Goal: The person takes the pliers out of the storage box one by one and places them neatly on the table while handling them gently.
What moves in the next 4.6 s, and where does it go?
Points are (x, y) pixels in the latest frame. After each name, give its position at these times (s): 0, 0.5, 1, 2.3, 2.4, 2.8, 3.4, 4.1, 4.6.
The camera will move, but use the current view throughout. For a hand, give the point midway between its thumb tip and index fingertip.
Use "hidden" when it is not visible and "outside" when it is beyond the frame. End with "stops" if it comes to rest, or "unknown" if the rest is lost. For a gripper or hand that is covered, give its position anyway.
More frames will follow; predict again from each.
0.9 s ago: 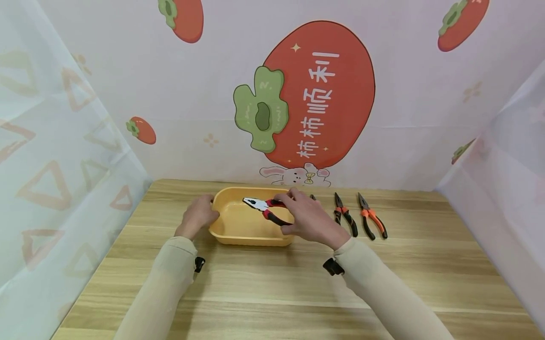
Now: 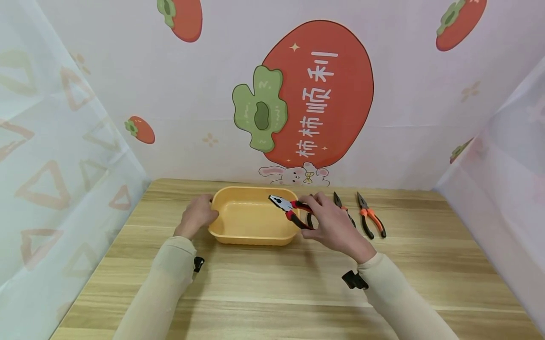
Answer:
red and black handled combination pliers: (290, 210) (305, 210) (323, 209) (378, 204) (381, 204) (388, 205) (393, 205) stops
right hand: (295, 218) (310, 220) (329, 218) (379, 216) (382, 216) (389, 215) (395, 214) (397, 216) (396, 223)

